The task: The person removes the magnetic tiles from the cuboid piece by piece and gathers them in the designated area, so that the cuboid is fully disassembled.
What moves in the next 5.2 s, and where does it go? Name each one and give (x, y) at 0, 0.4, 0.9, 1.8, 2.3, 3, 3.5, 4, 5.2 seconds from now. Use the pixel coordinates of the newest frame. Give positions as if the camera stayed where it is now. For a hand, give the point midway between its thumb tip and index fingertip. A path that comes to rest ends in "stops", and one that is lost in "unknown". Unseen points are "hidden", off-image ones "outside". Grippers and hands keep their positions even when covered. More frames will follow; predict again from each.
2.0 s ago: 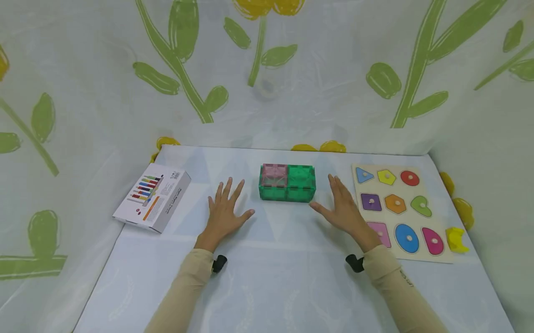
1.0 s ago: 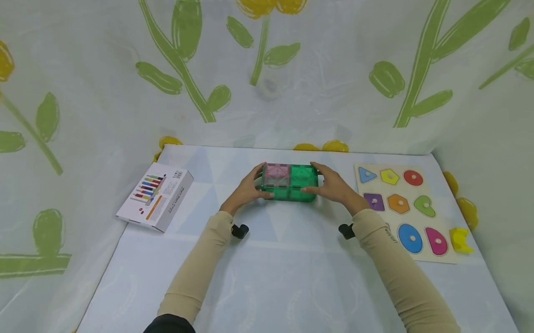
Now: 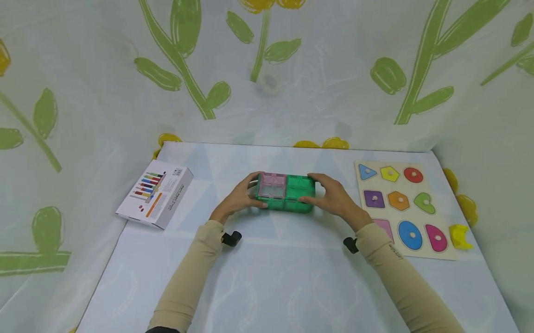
green square magnetic tile: (300, 187) (300, 187) (301, 187) (301, 187) (300, 187) (302, 188) (302, 182) (303, 172) (303, 173)
right hand: (304, 188) (304, 189) (304, 190) (305, 192) (305, 194) (305, 191) (309, 173) (307, 172) (303, 181)

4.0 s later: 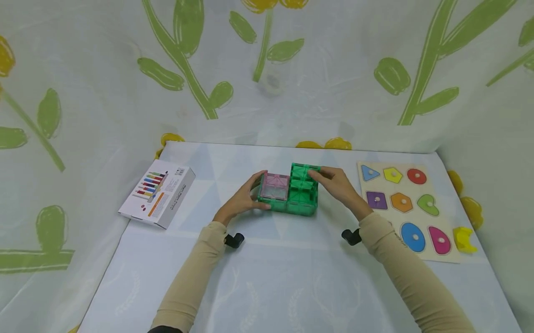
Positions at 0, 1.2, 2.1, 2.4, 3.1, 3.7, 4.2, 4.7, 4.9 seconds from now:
green square magnetic tile: (305, 173) (305, 174) (305, 167) (318, 161) (333, 167) stops
right hand: (309, 172) (305, 182) (304, 177) (318, 167) (339, 170) stops

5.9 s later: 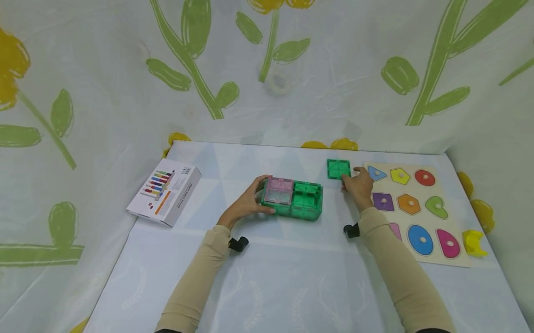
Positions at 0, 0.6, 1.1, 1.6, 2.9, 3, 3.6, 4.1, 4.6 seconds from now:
right hand: (349, 171) (330, 175) (313, 186) (315, 192) (317, 195) (318, 192) (319, 193) (322, 195) (324, 197)

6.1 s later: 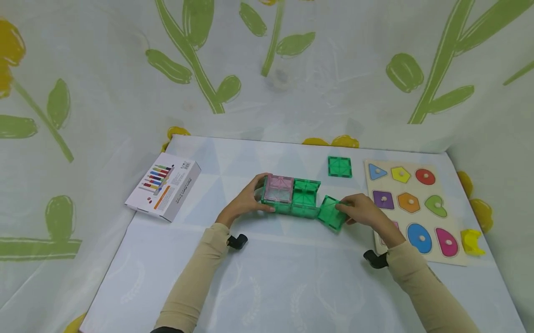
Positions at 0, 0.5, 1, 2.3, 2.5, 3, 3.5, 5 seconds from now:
green square magnetic tile: (333, 213) (337, 209) (344, 181) (317, 164) (316, 164) (313, 165) stops
right hand: (336, 207) (344, 206) (353, 185) (326, 167) (325, 168) (321, 172) (321, 173) (316, 173)

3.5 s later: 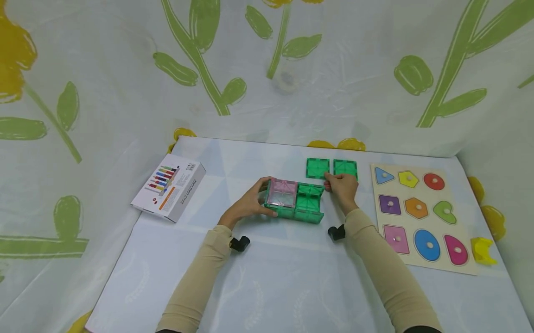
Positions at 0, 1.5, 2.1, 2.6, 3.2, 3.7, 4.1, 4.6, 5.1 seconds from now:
right hand: (326, 176) (321, 176) (309, 179) (301, 195) (299, 197) stops

